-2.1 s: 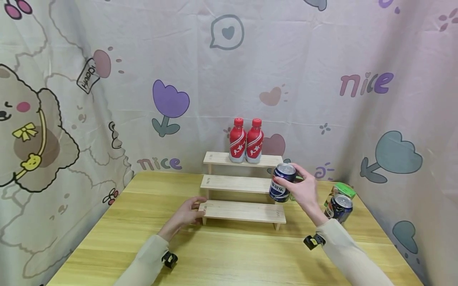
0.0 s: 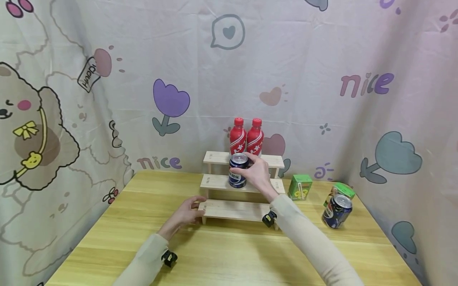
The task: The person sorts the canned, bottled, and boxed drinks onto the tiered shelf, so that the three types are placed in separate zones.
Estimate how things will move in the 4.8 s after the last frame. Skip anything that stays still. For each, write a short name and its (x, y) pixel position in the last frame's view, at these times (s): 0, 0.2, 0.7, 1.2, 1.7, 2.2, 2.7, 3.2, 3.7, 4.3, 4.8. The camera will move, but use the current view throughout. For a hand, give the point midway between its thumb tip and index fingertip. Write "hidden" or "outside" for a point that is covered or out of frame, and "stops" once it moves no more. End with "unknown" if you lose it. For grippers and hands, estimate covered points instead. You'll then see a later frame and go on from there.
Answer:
right hand: (232, 162) (230, 161) (230, 161) (230, 161) (230, 161) (230, 161) (230, 161) (233, 162) (243, 169) (265, 179) (284, 180)

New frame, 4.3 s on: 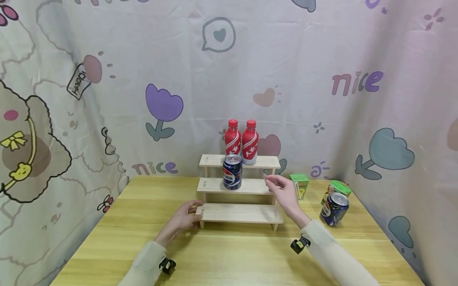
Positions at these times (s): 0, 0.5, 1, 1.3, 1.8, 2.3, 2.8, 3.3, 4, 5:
blue Pepsi can: (334, 209) (334, 209) (334, 209) (334, 209) (334, 209) (334, 209) (333, 210) (332, 210) (323, 205) (310, 196)
right hand: (262, 180) (281, 181) (302, 183) (316, 181) (331, 183) (336, 193) (336, 199) (332, 202) (326, 197) (312, 185)

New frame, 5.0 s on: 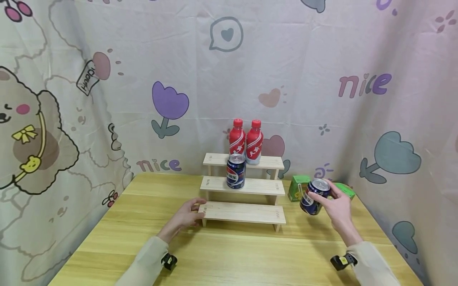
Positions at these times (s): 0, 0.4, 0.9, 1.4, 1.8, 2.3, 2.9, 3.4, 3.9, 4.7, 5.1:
blue Pepsi can: (314, 196) (307, 194) (302, 190) (291, 187) (285, 184) (272, 181) (262, 177) (256, 174) stops
right hand: (315, 186) (308, 185) (302, 179) (291, 176) (284, 174) (271, 171) (259, 167) (251, 165) (249, 164) (250, 163) (254, 166)

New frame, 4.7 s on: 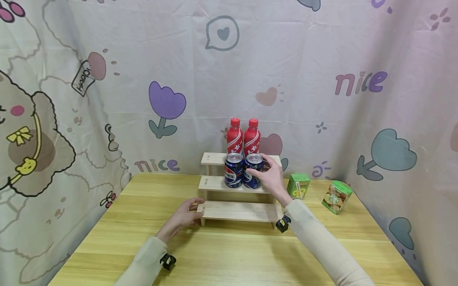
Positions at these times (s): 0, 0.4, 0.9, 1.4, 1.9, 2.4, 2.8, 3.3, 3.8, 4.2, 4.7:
right hand: (248, 162) (252, 165) (264, 170) (281, 174) (295, 174) (299, 175) (299, 176) (300, 179) (301, 183) (301, 184) (304, 186)

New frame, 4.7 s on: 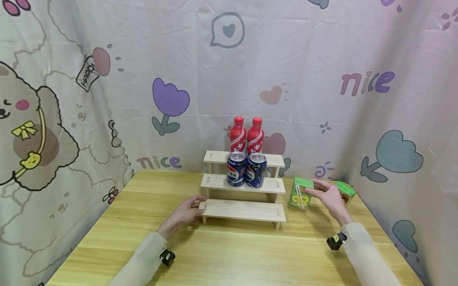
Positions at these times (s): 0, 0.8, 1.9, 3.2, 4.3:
green drink carton with yellow flowers: (301, 193) (301, 197) (286, 199) (272, 197) (258, 199)
right hand: (306, 186) (306, 188) (292, 190) (276, 188) (260, 190)

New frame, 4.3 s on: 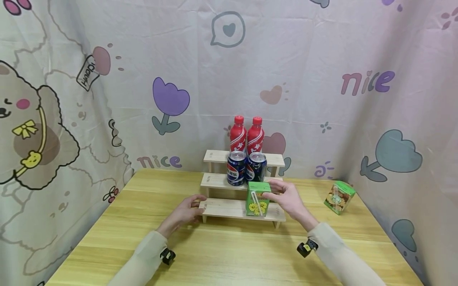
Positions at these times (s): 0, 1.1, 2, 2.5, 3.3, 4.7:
green drink carton with yellow flowers: (258, 199) (242, 198) (234, 197) stops
right hand: (260, 190) (244, 191) (235, 190) stops

